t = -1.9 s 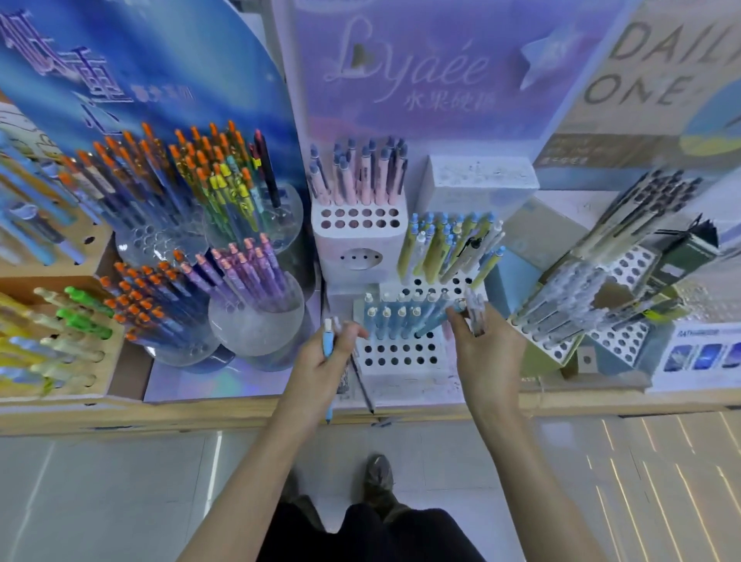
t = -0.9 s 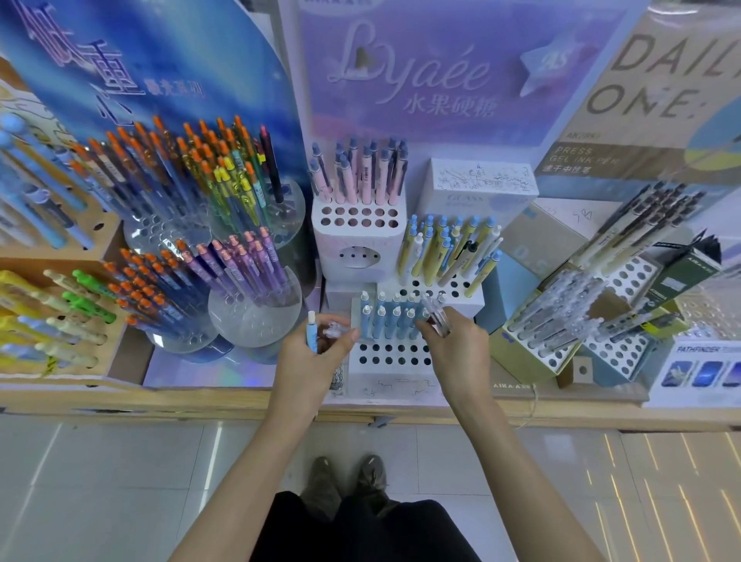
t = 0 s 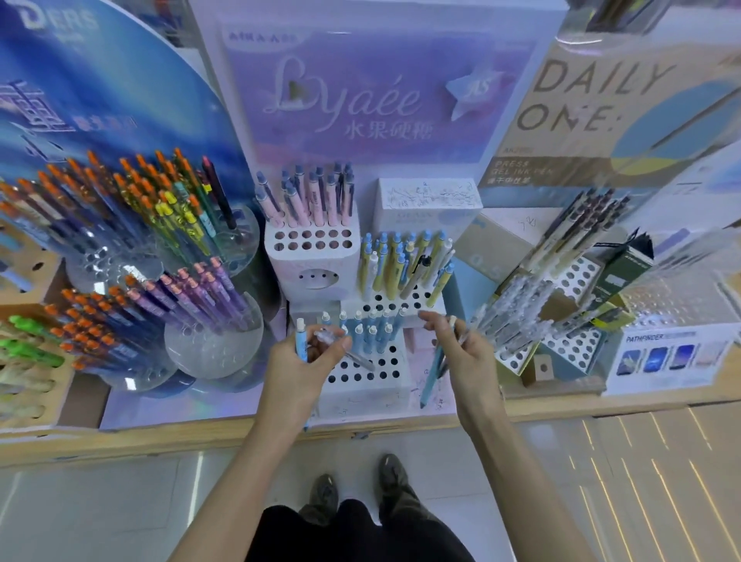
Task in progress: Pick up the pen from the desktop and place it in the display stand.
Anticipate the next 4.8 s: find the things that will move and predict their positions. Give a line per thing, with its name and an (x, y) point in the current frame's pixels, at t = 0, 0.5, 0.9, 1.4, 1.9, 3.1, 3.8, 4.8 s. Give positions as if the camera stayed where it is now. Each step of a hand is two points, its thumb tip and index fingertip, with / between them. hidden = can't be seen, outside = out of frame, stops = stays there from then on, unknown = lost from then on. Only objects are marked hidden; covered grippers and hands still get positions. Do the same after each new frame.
light blue pen: (302, 348) (294, 361) (287, 364) (272, 378) (273, 379) (326, 389) (322, 350) (331, 354)
light blue pen: (435, 366) (418, 333) (407, 331) (418, 335) (397, 333) stops
clear gray gel pen: (346, 352) (338, 357) (325, 355) (309, 362) (317, 372) (409, 357) (426, 350) (430, 346)
clear gray gel pen: (465, 337) (446, 310) (436, 310) (459, 316) (411, 327) (428, 348) (439, 343) (443, 339)
left hand: (346, 338)/(344, 335) (337, 343)/(335, 341) (328, 345)/(326, 342) (301, 351)/(307, 344) (308, 350)/(315, 354) (321, 344)/(328, 358) (309, 340)/(316, 348) (338, 353)/(332, 358)
right hand: (437, 315)/(416, 325) (419, 304)/(457, 334) (411, 303)/(447, 332) (431, 305)/(445, 338) (405, 332)/(419, 348) (399, 350)/(399, 366) (418, 336)/(415, 358) (426, 335)/(418, 354)

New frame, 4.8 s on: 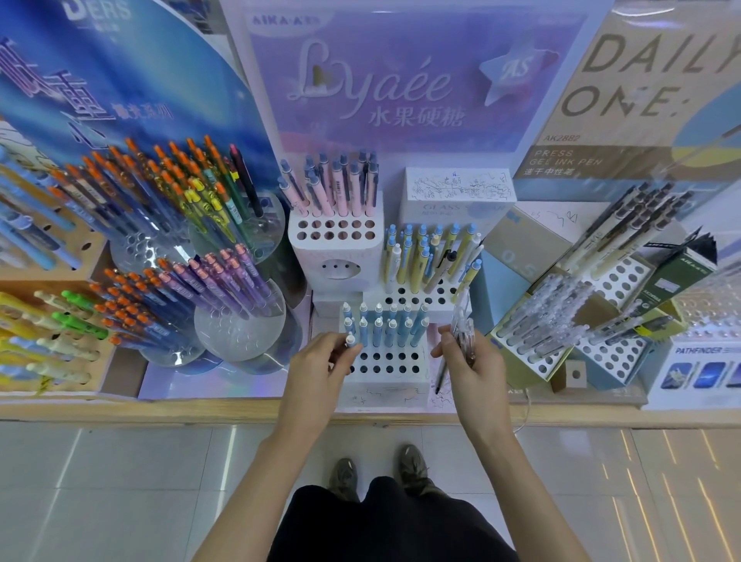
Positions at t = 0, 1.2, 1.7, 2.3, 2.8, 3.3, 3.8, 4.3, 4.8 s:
clear gray gel pen: (450, 345) (472, 354) (555, 339) (547, 364) (545, 367) (560, 369) (608, 366) (604, 314) (595, 314)
clear gray gel pen: (465, 338) (507, 380) (639, 354) (612, 313) (591, 323) (572, 323) hidden hidden hidden
left hand: (357, 345)/(351, 350) (475, 390)/(467, 373) (570, 362)/(570, 348) (558, 369)/(562, 367) (555, 373)/(556, 371) (571, 380)/(576, 380) (601, 372)/(600, 366) (566, 344)/(570, 307) (590, 337)/(577, 304)
right hand: (447, 334)/(438, 352) (459, 364)/(456, 355) (640, 329)/(625, 350) (601, 314)/(614, 323) (582, 327)/(581, 333) (567, 324)/(575, 323) (624, 365)/(621, 343) (618, 304)/(608, 292) (602, 317)/(593, 297)

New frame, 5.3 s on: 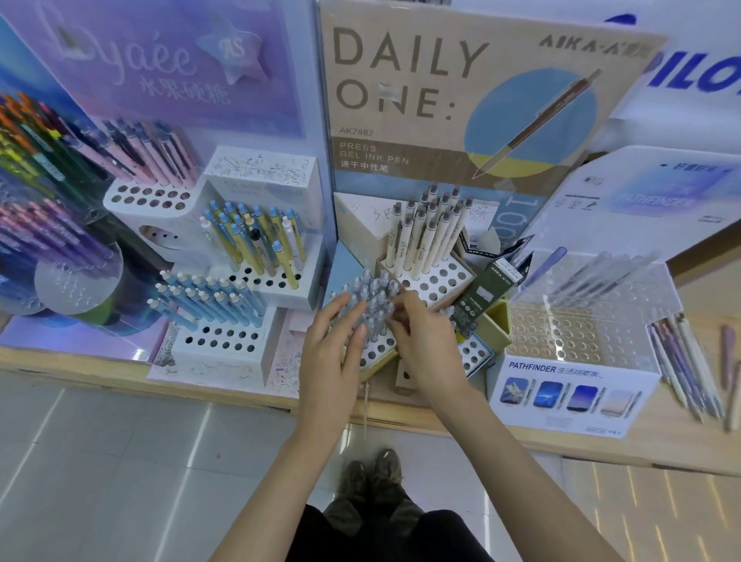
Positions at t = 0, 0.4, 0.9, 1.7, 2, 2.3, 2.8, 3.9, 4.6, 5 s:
bunch of orange-capped, purple and white pens: (676, 369) (676, 369) (676, 369) (676, 369) (670, 358) (675, 358) (679, 363) (720, 354) (722, 374) (591, 437)
bunch of white and clear pens: hidden (704, 372) (704, 372) (704, 372) (704, 372) (704, 365) (732, 364) outside outside (646, 395)
clear silver pen: hidden hidden hidden hidden hidden hidden hidden (731, 398) (725, 428) (590, 482)
left hand: (359, 326)/(365, 300) (438, 356)/(450, 348) (632, 427)/(635, 424) (657, 346)/(641, 343) (644, 362)/(639, 361) (678, 353)/(648, 354) (688, 350)/(658, 350) (723, 335)/(720, 339) (730, 344)/(702, 347) (601, 397)/(585, 402)
right hand: (389, 317)/(390, 300) (502, 362)/(496, 352) (727, 445)/(713, 436) outside (728, 353)/(740, 361) (707, 350)/(713, 356) (703, 353)/(718, 362) outside (727, 344)/outside (592, 383)/(605, 404)

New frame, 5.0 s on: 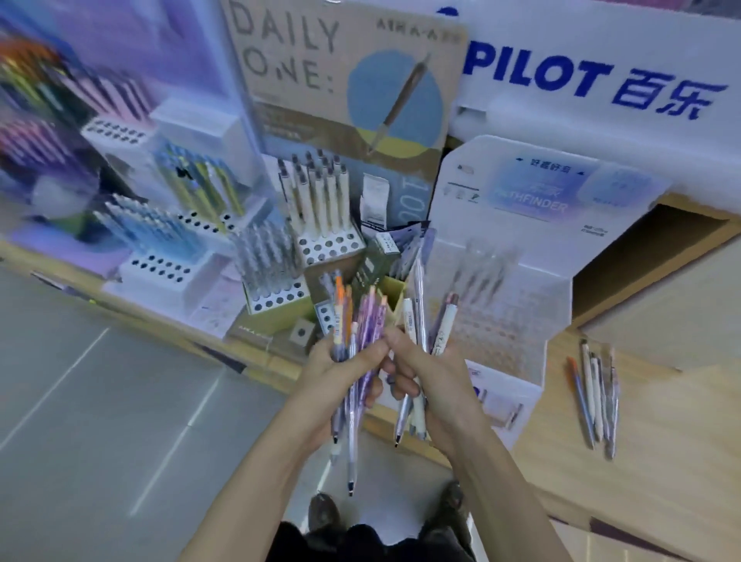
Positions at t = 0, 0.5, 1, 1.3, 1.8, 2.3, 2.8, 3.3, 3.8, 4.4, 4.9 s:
bunch of orange-capped, purple and white pens: (351, 369) (158, 354) (49, 252) (19, 217) outside outside outside outside outside outside outside
bunch of white and clear pens: (419, 348) (242, 298) (115, 191) (83, 159) (15, 106) (12, 142) (25, 147) outside outside outside outside
purple pen: (373, 342) (199, 336) (89, 244) (63, 201) outside (19, 150) (48, 153) hidden hidden hidden hidden
purple pen: (364, 330) (186, 305) (78, 226) (44, 196) outside outside outside outside outside outside outside
clear silver pen: (353, 417) (169, 394) (69, 296) (41, 258) outside outside outside outside outside outside outside
left hand: (387, 345)/(385, 355) (199, 323)/(218, 318) (93, 239)/(104, 241) (66, 208)/(61, 206) outside outside outside outside outside outside outside
right hand: (383, 331)/(390, 353) (209, 297)/(215, 302) (92, 202)/(99, 218) (64, 176)/(70, 191) (23, 127)/(9, 143) (20, 157)/(24, 164) (29, 161)/(34, 166) outside outside outside outside

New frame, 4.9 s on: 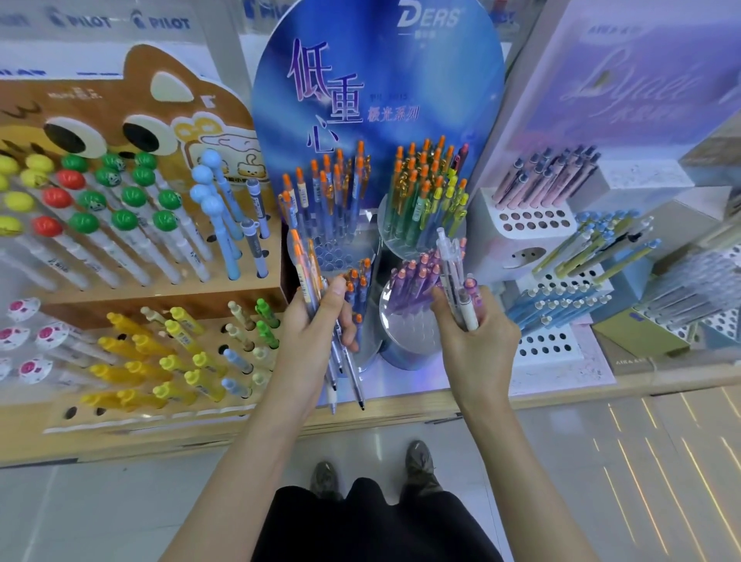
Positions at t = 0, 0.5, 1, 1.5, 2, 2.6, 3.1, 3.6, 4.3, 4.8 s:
bunch of orange-capped, purple and white pens: (324, 315) (321, 312) (317, 312) (320, 316) (322, 321) (349, 324) (363, 328) (402, 325) (559, 309) (633, 315)
bunch of white and clear pens: (456, 286) (454, 286) (445, 287) (430, 283) (445, 282) (424, 303) (441, 298) (483, 302) (725, 341) outside
purple pen: (433, 292) (429, 294) (422, 292) (403, 297) hidden hidden hidden hidden hidden hidden
clear silver pen: (348, 362) (345, 359) (341, 355) (341, 359) (336, 350) (374, 341) (399, 322) (437, 317) (635, 329) outside
orange-capped blue-gray pen: hidden hidden hidden hidden hidden hidden hidden hidden (557, 289) (628, 289)
left hand: (343, 281)/(346, 297) (339, 277)/(344, 290) (333, 288)/(338, 290) (340, 303)/(329, 297) (343, 293)/(352, 295) (378, 294)/(392, 296) (394, 295)/(410, 305) (444, 310)/(432, 312) (597, 298)/(588, 310) (648, 290)/(661, 310)
right hand: (435, 292)/(450, 311) (432, 292)/(444, 310) (432, 298)/(443, 307) (408, 295)/(419, 312) (407, 289)/(425, 305) (380, 306)/(390, 312) (394, 304)/(406, 308) (442, 295)/(465, 318) (673, 311)/(706, 341) outside

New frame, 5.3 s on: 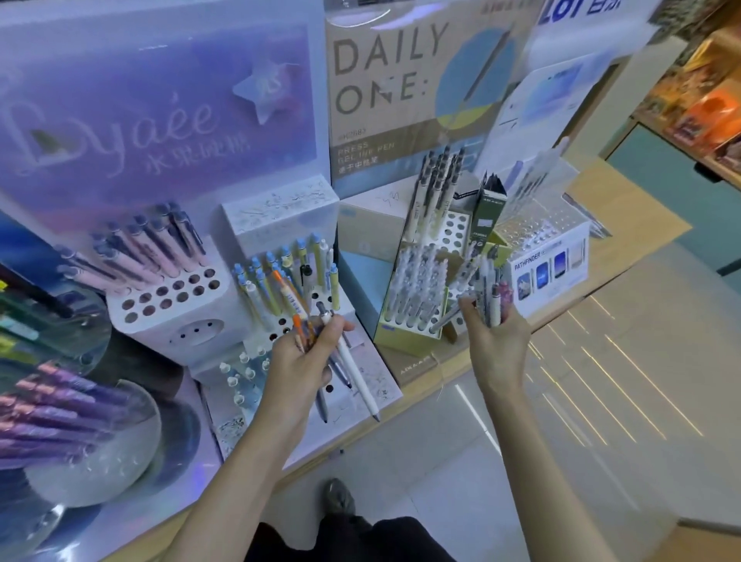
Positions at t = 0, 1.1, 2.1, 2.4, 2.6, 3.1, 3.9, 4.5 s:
bunch of orange-capped, purple and white pens: (323, 345) (304, 372) outside outside outside outside outside outside
bunch of white and clear pens: (492, 295) (450, 319) (45, 383) outside outside (8, 500) outside outside
orange-capped blue-gray pen: (308, 324) (290, 323) (21, 473) outside outside outside outside outside
left hand: (335, 317)/(354, 330) (320, 333)/(340, 362) (62, 493)/(74, 517) outside outside outside outside outside
right hand: (463, 295)/(468, 301) (406, 314)/(409, 309) (24, 416)/(55, 442) outside outside outside/(20, 543) outside outside

